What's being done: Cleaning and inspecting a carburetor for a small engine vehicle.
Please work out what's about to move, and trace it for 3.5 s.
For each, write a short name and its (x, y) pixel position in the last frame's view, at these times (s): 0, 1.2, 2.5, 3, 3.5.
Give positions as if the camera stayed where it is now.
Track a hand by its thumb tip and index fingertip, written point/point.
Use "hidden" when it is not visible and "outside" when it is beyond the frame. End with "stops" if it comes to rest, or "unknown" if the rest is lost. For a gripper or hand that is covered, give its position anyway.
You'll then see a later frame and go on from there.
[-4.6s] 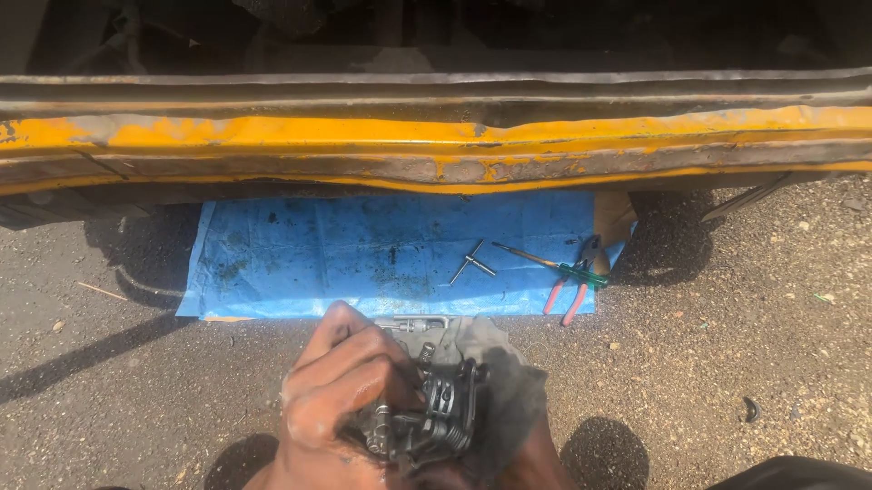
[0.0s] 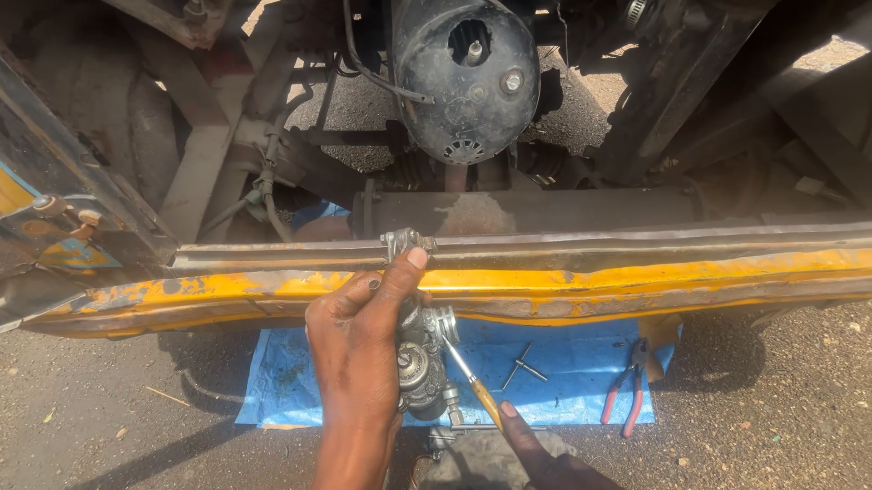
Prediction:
left hand: (407, 255)/(421, 290) (428, 268)/(427, 300) (408, 268)/(411, 308) (409, 268)/(410, 310) (405, 260)/(408, 298)

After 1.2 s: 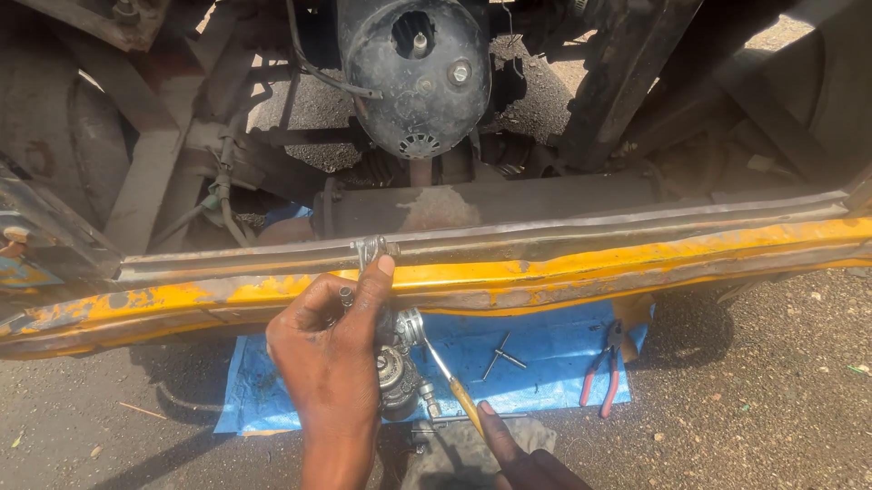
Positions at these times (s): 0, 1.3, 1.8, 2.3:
metal carburetor: (392, 347) (385, 342) (385, 341) (378, 336)
left hand: (384, 264)/(387, 297) (363, 266)/(370, 306) (364, 266)/(369, 308) (359, 258)/(366, 297)

